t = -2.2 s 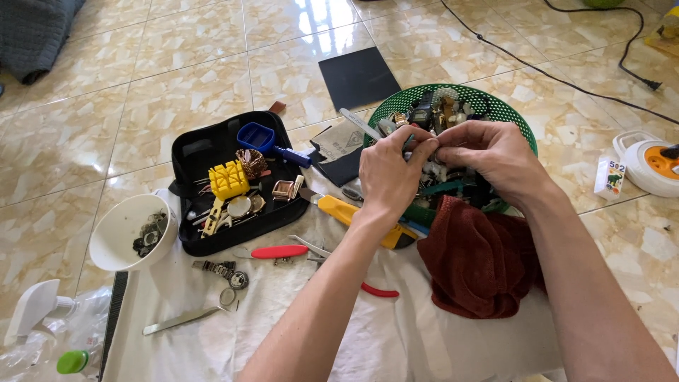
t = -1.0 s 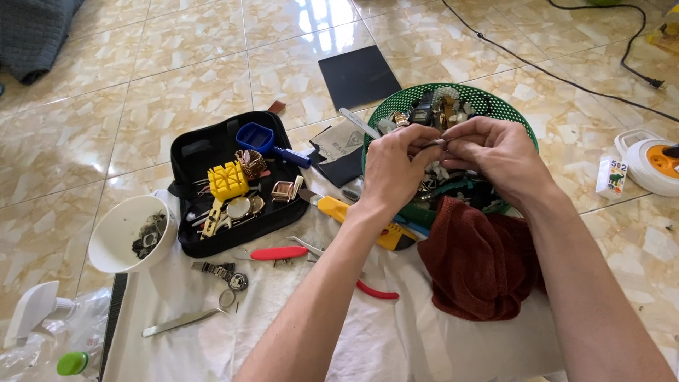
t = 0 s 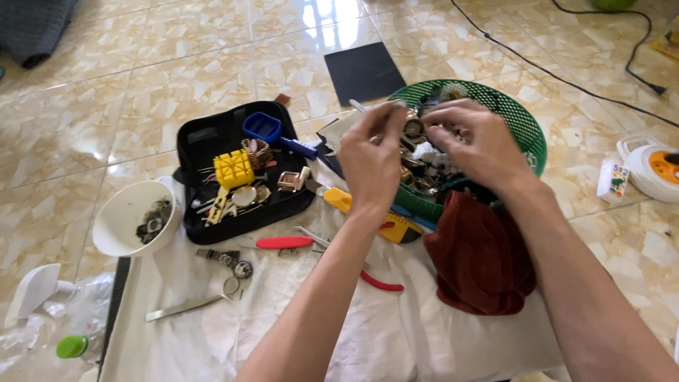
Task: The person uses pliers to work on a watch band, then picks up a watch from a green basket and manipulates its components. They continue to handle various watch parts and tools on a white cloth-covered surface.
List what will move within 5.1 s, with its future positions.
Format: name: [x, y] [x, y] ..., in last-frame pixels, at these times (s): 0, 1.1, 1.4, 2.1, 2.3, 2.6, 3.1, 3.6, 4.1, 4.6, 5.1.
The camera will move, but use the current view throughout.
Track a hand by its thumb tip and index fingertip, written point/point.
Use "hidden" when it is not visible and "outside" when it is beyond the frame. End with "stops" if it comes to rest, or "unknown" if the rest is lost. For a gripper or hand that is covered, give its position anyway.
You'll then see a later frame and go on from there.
long gray nail file: [359, 107] [359, 107] [387, 118] [460, 100] [495, 95] [530, 95] [521, 108] stops
left hand: [405, 110]/[400, 104] [325, 227]/[327, 220] [320, 227]/[319, 218] [328, 211]/[328, 207] [348, 189]/[344, 186] [369, 175]/[365, 171] [364, 181]/[361, 178] [368, 182]/[366, 179] stops
right hand: [430, 136]/[424, 122] [478, 126]/[459, 107] [419, 139]/[421, 119] [423, 129]/[425, 118] [441, 136]/[443, 129] [471, 125]/[468, 114] [435, 135]/[416, 131] [437, 134]/[414, 131] [422, 131]/[413, 118] [430, 128]/[428, 127] [444, 134]/[427, 119]

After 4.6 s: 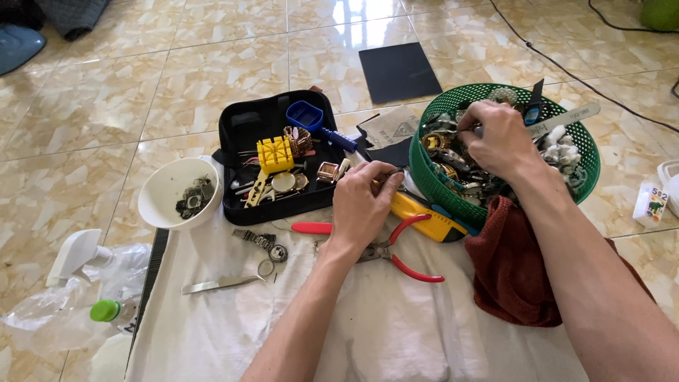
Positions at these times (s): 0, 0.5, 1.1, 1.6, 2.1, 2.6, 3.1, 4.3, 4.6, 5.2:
silver metal-band watch: [474, 131] [467, 134] [471, 123] [444, 142] [389, 207] [361, 236] [357, 239] [353, 241] [349, 235] [348, 233]
small round silver watch case: hidden hidden hidden hidden [343, 256] [322, 275] stops
left hand: [401, 176]/[399, 174] [400, 176]/[400, 172] [400, 179]/[395, 174] [389, 178]/[389, 171] [350, 250]/[353, 241] [348, 268]/[344, 226] [370, 263]/[356, 252] [369, 263]/[355, 252] [360, 252]/[353, 247] [340, 239]/[347, 227]
right hand: [464, 132]/[462, 131] [479, 139]/[463, 122] [475, 130]/[474, 112] [470, 144]/[477, 125] [399, 218]/[400, 185] [372, 244]/[371, 214] [366, 232]/[365, 217] [364, 239]/[357, 227] [361, 237]/[357, 218] [368, 228]/[366, 209]

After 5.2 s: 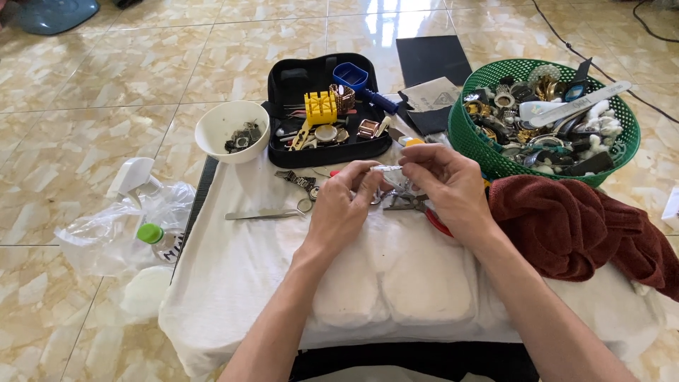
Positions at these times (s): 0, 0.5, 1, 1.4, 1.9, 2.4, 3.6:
silver metal-band watch: [386, 172] [402, 178] [389, 181] [387, 176] [393, 184] stops
left hand: [380, 173]/[385, 168] [401, 200]/[396, 177] [393, 188]/[389, 179] [387, 196]/[381, 183] [396, 205]/[391, 194] [396, 205]/[388, 198] [392, 206]/[385, 201]
right hand: [404, 170]/[404, 153] [413, 164]/[416, 146] [401, 192]/[396, 164] [391, 192]/[391, 167] [393, 177]/[396, 168] [397, 168]/[399, 159] [400, 175]/[390, 165]

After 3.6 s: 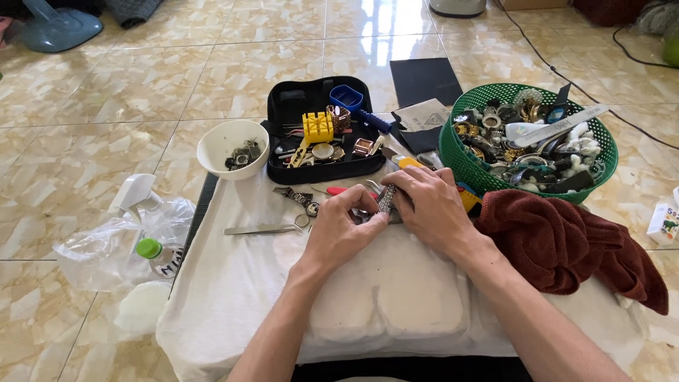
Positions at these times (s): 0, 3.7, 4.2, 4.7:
silver metal-band watch: [386, 198] [368, 211] [376, 209] [374, 211]
left hand: [384, 220]/[377, 216] [376, 229]/[369, 230] stops

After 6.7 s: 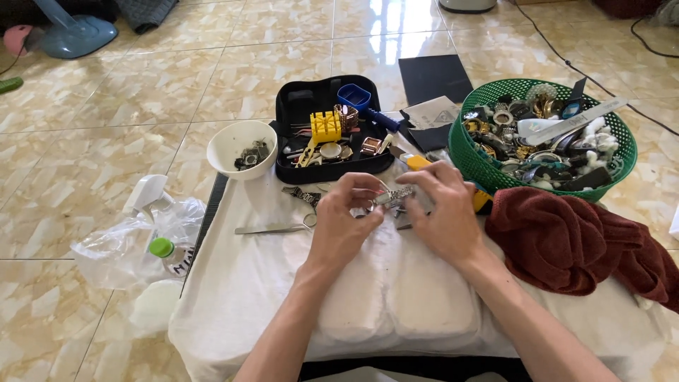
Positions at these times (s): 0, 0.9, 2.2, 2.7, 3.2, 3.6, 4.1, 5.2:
silver metal-band watch: [393, 197] [377, 171] [361, 154] stops
dark-band watch with round case: [308, 196] [308, 196] [312, 196] [313, 203] [319, 197] [331, 197] [347, 203] [340, 209]
red-handled pliers: [406, 221] [406, 221] [426, 216] [416, 212] [442, 212] [442, 212] [442, 212] [417, 203]
left hand: [385, 213]/[380, 185] [374, 170]/[369, 160] [306, 202]/[327, 178] [314, 212]/[321, 193] [318, 202]/[323, 191] [331, 198]/[336, 186] [345, 207]/[347, 197] [345, 215]/[345, 207]
right hand: [410, 198]/[398, 183] [397, 182]/[389, 159] [422, 222]/[419, 208] [404, 209]/[397, 192] [368, 225]/[362, 213] [366, 212]/[362, 196] [361, 209]/[356, 200] [408, 205]/[408, 193]

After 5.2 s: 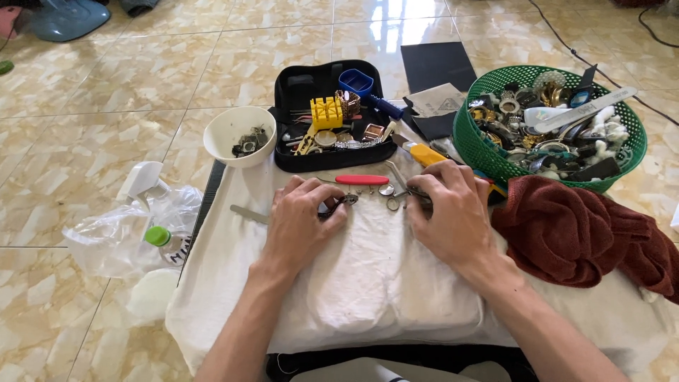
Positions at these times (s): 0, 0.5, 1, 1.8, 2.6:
red-handled pliers: [421, 196] [431, 201] [430, 161] [463, 167] [447, 159]
left hand: [345, 207]/[345, 199] [347, 204]/[349, 195] [349, 201]/[347, 192] [347, 202]/[348, 192] [356, 215]/[359, 203]
right hand: [410, 198]/[411, 186] [421, 194]/[420, 190] [403, 170]/[404, 166] [413, 188]/[416, 178] [418, 186]/[403, 168]

